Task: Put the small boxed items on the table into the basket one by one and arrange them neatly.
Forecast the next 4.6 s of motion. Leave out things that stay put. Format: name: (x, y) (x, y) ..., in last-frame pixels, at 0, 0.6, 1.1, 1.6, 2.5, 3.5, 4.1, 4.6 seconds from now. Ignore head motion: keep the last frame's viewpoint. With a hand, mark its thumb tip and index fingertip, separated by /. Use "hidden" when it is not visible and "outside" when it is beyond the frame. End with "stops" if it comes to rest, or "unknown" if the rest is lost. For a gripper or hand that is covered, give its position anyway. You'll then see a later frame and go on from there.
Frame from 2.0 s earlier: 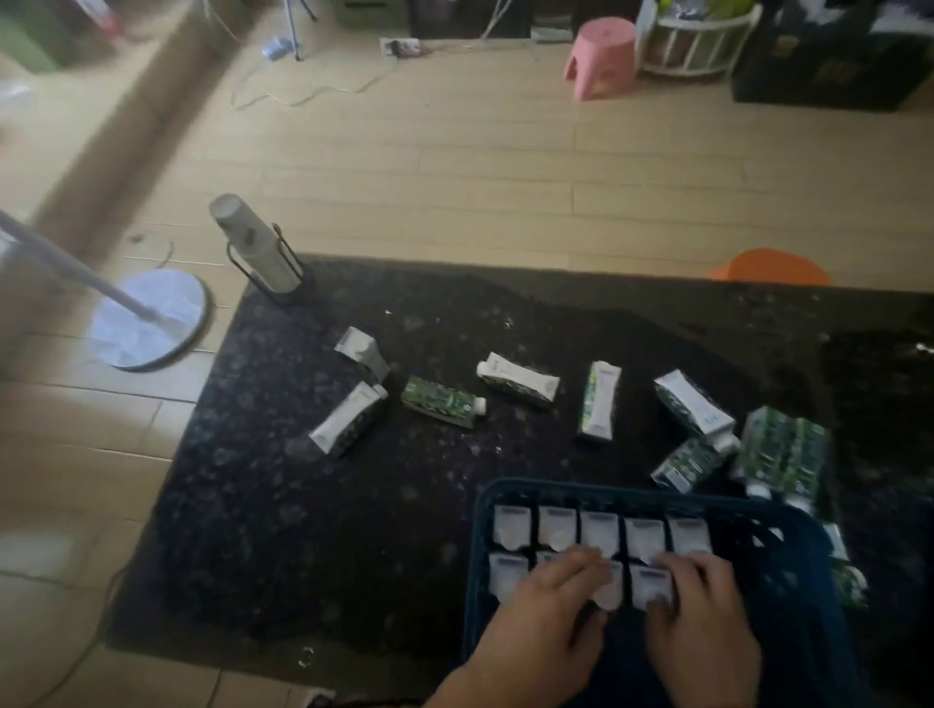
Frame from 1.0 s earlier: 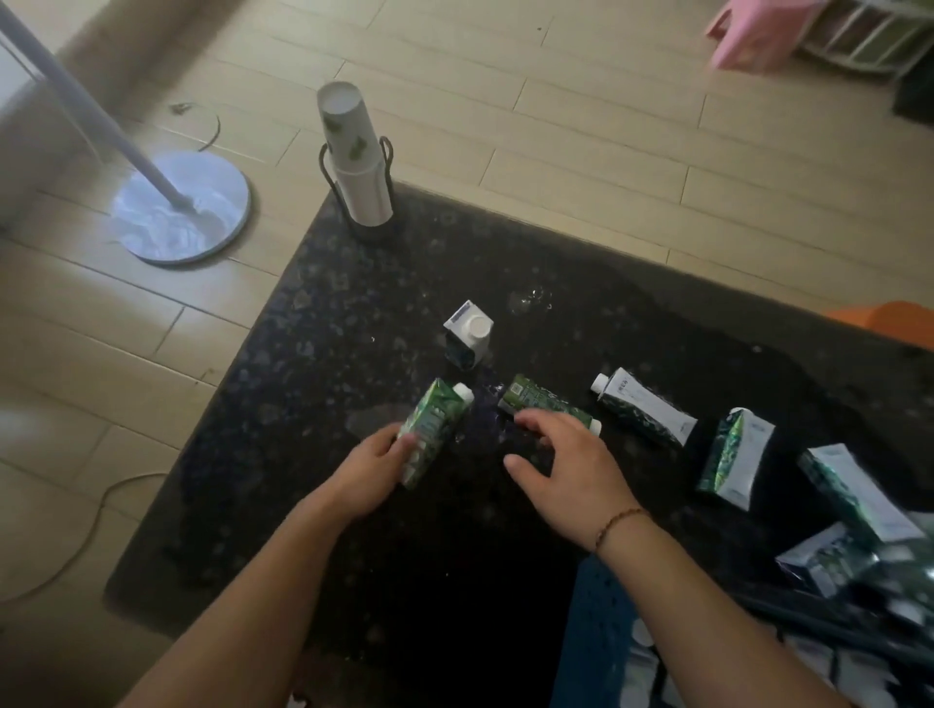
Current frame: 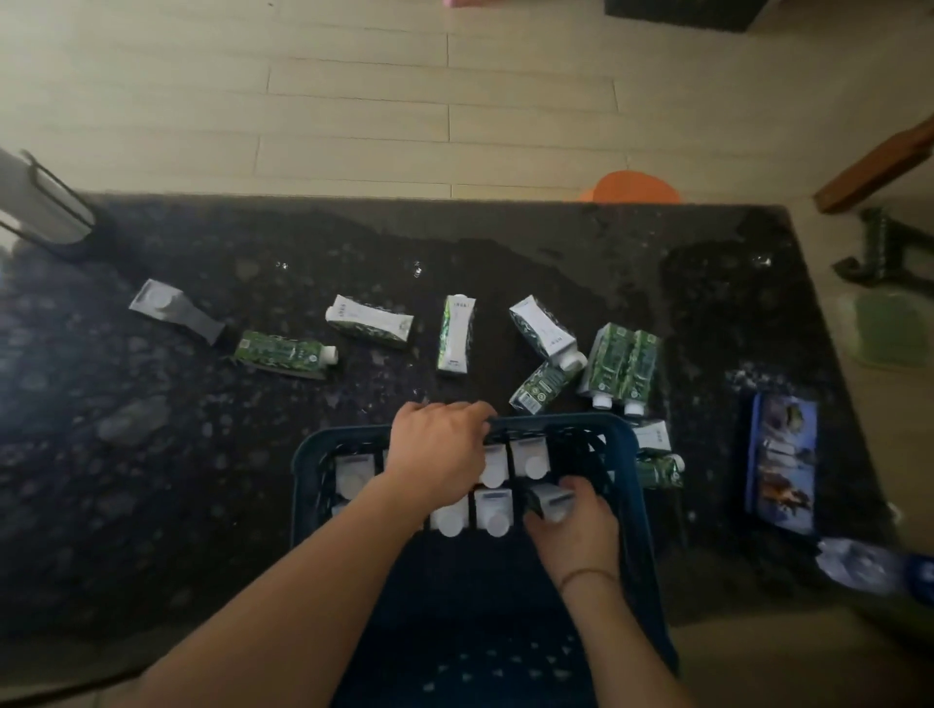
green and white drink carton: (660, 470) (660, 470) (691, 468) (829, 550) (360, 579) (347, 576) (353, 567) (353, 567)
green and white drink carton: (285, 355) (285, 355) (285, 355) (285, 355) (285, 355) (285, 355) (306, 363) (268, 469)
left hand: (482, 416)/(492, 405) (606, 429)/(612, 421) (715, 465)/(719, 461) (803, 588)/(832, 506) (291, 521)/(305, 497) (271, 422)/(247, 388) (295, 376)/(301, 340) (236, 424)/(279, 393)
right hand: (522, 518)/(553, 485) (657, 514)/(656, 509) (660, 471)/(659, 463) (871, 585)/(889, 517) (339, 598)/(336, 549) (304, 571)/(319, 598) (289, 383)/(286, 315) (240, 517)/(257, 431)

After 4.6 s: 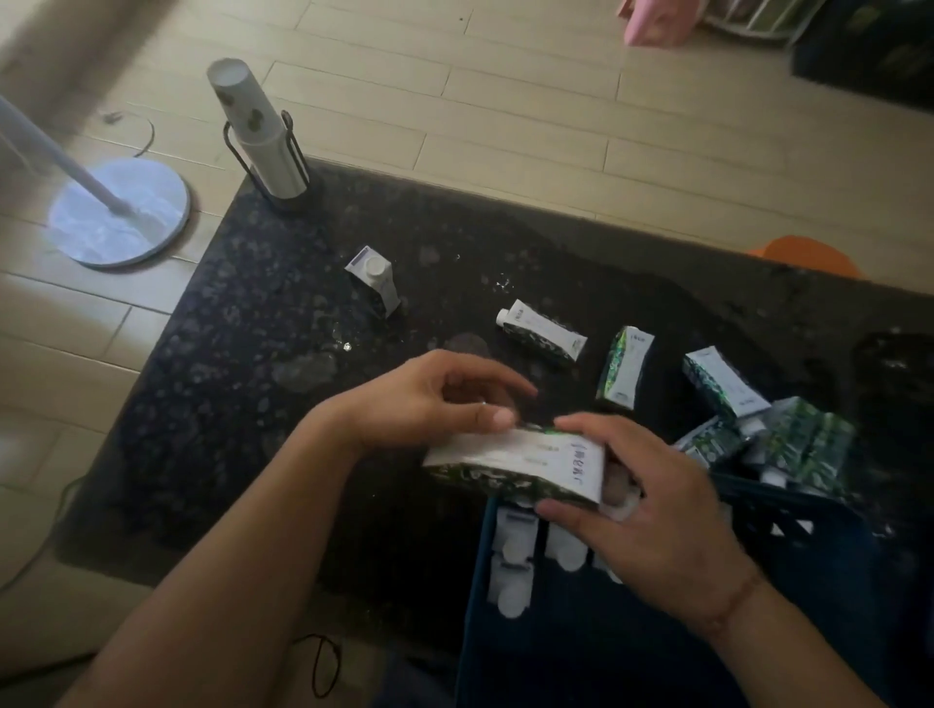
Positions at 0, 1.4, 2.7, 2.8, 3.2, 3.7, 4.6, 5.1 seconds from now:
green and white drink carton: (518, 466) (566, 594) stops
green and white drink carton: (858, 543) (858, 543) outside outside (654, 653) (606, 606) (634, 618) (634, 618)
left hand: (511, 413)/(533, 391) (569, 527)/(525, 460) outside outside (582, 645)/(582, 586) (559, 667)/(561, 617) (641, 649)/(629, 615) (861, 505)/(828, 481)
right hand: (530, 514)/(546, 427) (615, 621)/(629, 592) unknown

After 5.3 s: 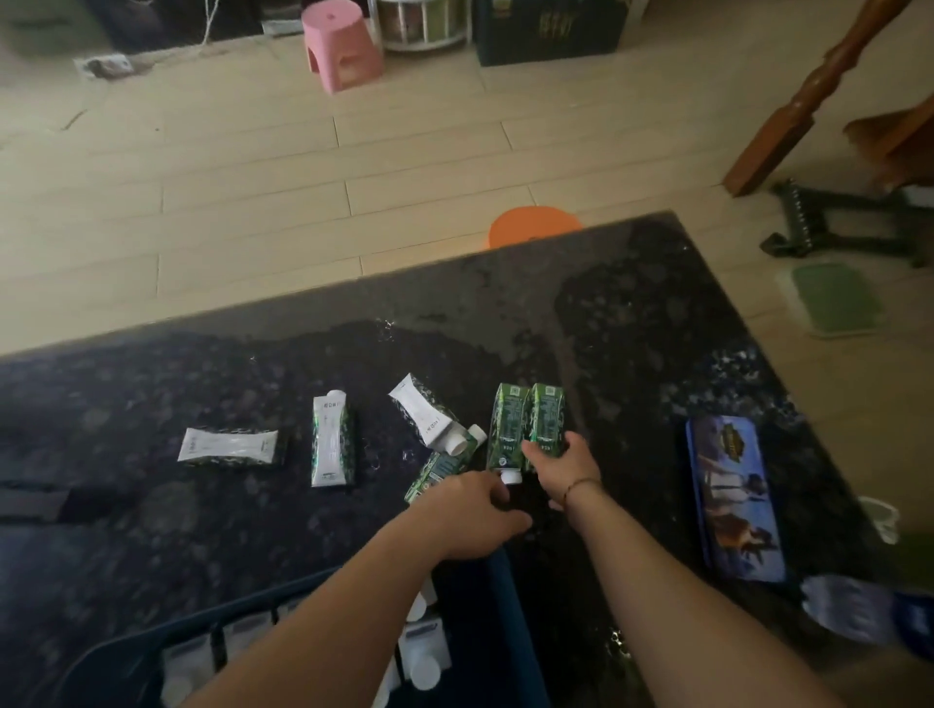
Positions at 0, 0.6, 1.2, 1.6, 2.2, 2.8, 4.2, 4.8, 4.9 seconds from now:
green and white drink carton: (546, 419) (629, 640) outside outside outside stops
green and white drink carton: (508, 429) (508, 429) (508, 429) (508, 429) (508, 429) (509, 423) (428, 704) hidden hidden
left hand: (529, 518)/(507, 503) (593, 587)/(618, 516) outside/(347, 693) outside/(340, 695) outside/(439, 606) (503, 525)/(488, 499) outside/(376, 655) (146, 706)/(38, 615) (52, 664)/outside
right hand: (521, 439)/(562, 433) (629, 600)/(603, 633) outside outside (452, 660)/(453, 620) (485, 443)/(534, 411) outside/(423, 698) (155, 688)/(214, 647) (33, 664)/(99, 597)

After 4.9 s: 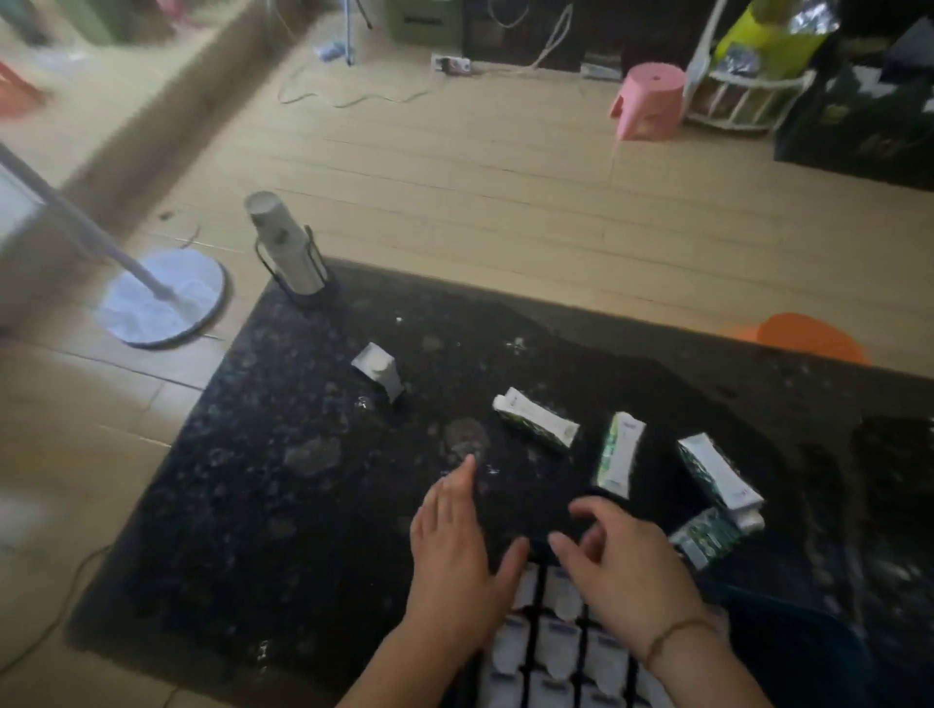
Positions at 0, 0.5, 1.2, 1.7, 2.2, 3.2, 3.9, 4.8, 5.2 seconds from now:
green and white drink carton: (378, 371) (376, 367) (476, 500) outside outside hidden hidden hidden hidden
green and white drink carton: (719, 477) (719, 477) (719, 477) (719, 477) (719, 477) (705, 462) (787, 699) outside outside
left hand: (527, 534)/(468, 452) (385, 517)/(364, 469) (496, 588)/(475, 526) (491, 585)/(485, 563) (458, 642)/(478, 666) (732, 540)/(706, 500) outside/(783, 615) outside/(564, 695) outside
right hand: (545, 532)/(560, 505) (356, 400)/(355, 336) (458, 530)/(476, 482) outside outside (704, 496)/(735, 476) outside/(841, 673) outside outside

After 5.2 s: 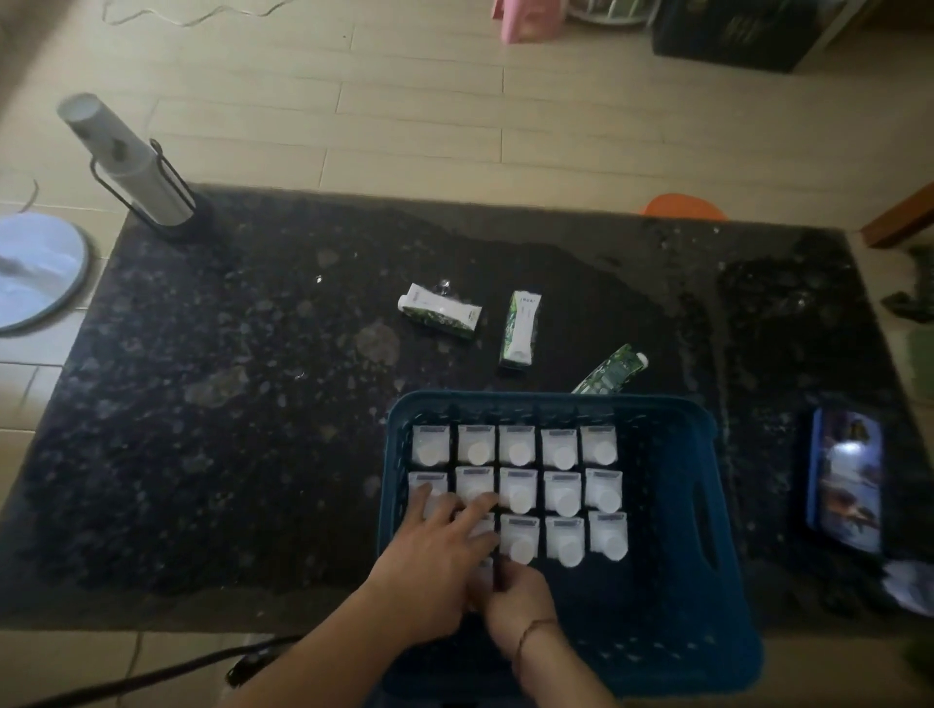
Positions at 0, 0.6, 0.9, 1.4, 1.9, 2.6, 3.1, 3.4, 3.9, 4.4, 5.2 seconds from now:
green and white drink carton: (611, 372) (611, 372) (618, 372) (686, 319) (685, 554) (522, 574) (528, 594) stops
green and white drink carton: (520, 328) (520, 328) (520, 328) (520, 328) (520, 328) (520, 328) (520, 328) (520, 328) (530, 318) (627, 389) (577, 586)
left hand: (473, 581)/(501, 528) (630, 388)/(636, 377) (615, 362)/(606, 363) (683, 365)/(677, 288) (614, 580)/(612, 463) (496, 548)/(519, 528) (548, 493)/(558, 494) (494, 381)/(505, 372) (516, 351)/(522, 338) (678, 432)/(645, 373) (540, 577)/(578, 553)
right hand: (468, 578)/(462, 571) (700, 344)/(697, 344) (643, 381)/(609, 342) (707, 337)/(691, 286) (712, 615)/(703, 536) (498, 595)/(509, 577) (553, 515)/(556, 521) (521, 343)/(516, 317) (520, 342)/(511, 326) (672, 430)/(671, 367) (562, 617)/(575, 562)

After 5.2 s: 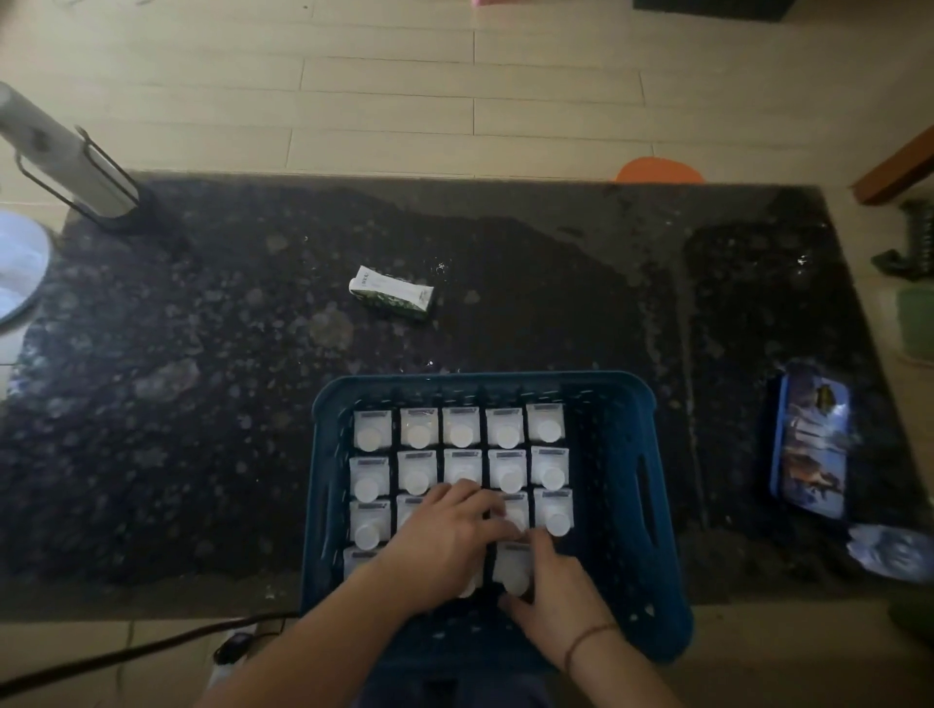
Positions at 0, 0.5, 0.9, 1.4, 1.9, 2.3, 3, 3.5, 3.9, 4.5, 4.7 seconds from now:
green and white drink carton: (391, 290) (391, 290) (391, 290) (378, 290) (368, 278) (555, 452) (593, 588) (556, 560) stops
left hand: (479, 558)/(517, 533) (507, 559)/(520, 540) (421, 348)/(394, 354) (405, 337)/(409, 340) (404, 316)/(393, 266) (532, 486)/(519, 392) (540, 559)/(573, 507) (519, 557)/(546, 516) (515, 547)/(529, 501) (308, 475)/(346, 516) (306, 468)/(345, 504)
right hand: (498, 597)/(515, 542) (493, 552)/(501, 539) (398, 315)/(414, 314) (388, 316)/(397, 286) (343, 301)/(354, 239) (546, 471)/(580, 412) (565, 608)/(561, 539) (550, 569)/(561, 510) (546, 545)/(533, 504) (645, 490)/(630, 507) (663, 459)/(636, 490)

